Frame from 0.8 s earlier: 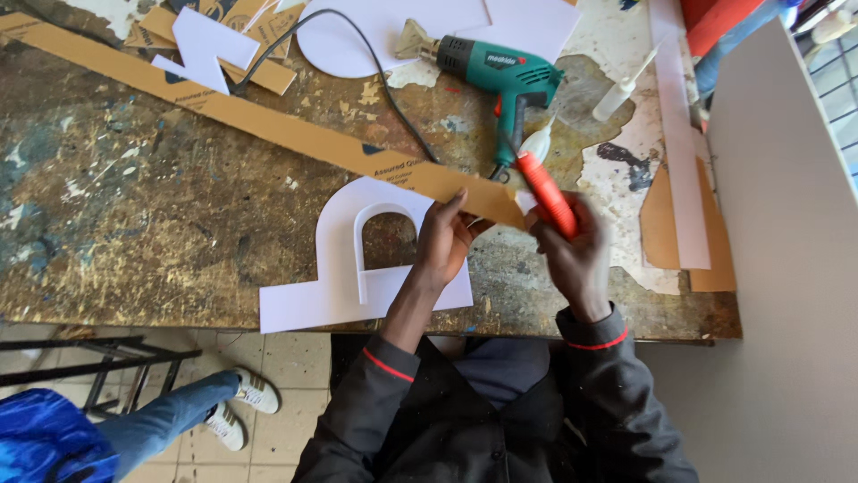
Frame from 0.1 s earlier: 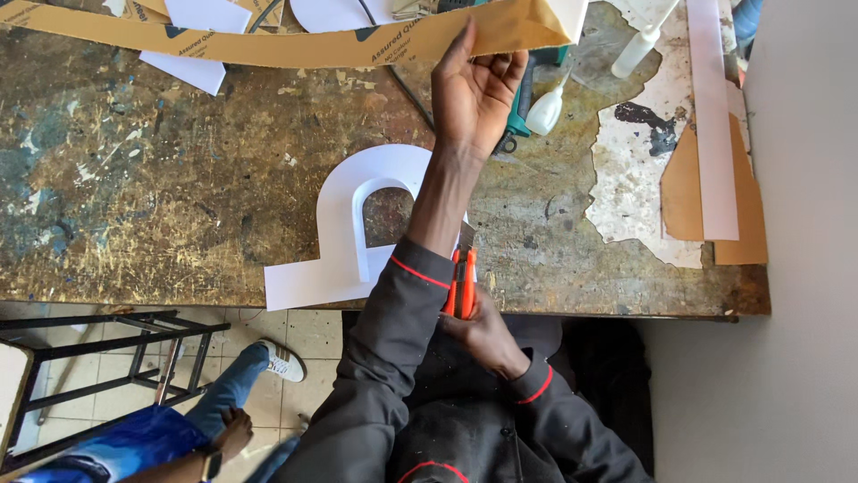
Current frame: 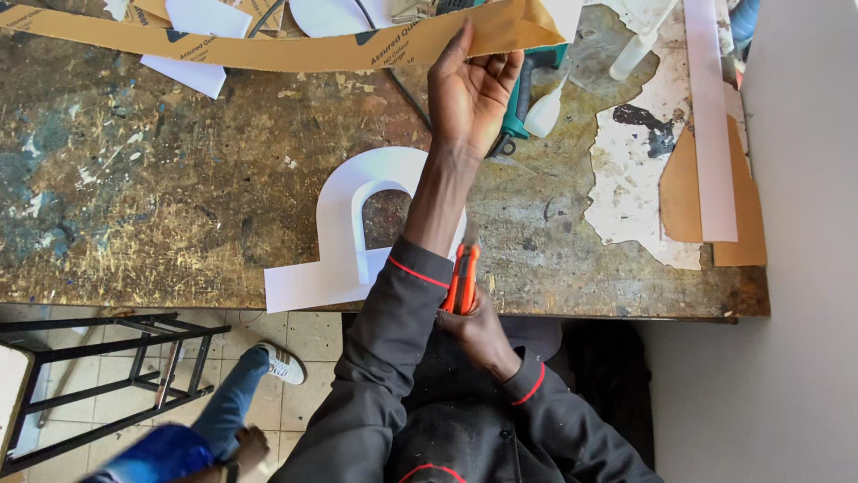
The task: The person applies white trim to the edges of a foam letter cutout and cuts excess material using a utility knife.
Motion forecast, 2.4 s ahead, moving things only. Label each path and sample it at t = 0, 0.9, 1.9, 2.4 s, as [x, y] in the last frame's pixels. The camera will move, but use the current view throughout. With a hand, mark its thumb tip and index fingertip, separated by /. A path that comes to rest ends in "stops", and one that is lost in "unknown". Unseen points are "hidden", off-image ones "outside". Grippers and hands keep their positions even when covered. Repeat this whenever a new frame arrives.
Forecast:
long white trim strip with brown backing paper: [295, 52] [286, 64] [265, 79] [251, 110]
orange utility knife: [464, 275] [495, 250] [567, 159] [592, 127]
left hand: [467, 26]/[487, 17] [479, 59]/[487, 50] [500, 138]/[504, 117] [502, 175]/[506, 160]
right hand: [428, 313]/[432, 298] [450, 273]/[463, 268] [544, 177]/[567, 165] [526, 167]/[553, 162]

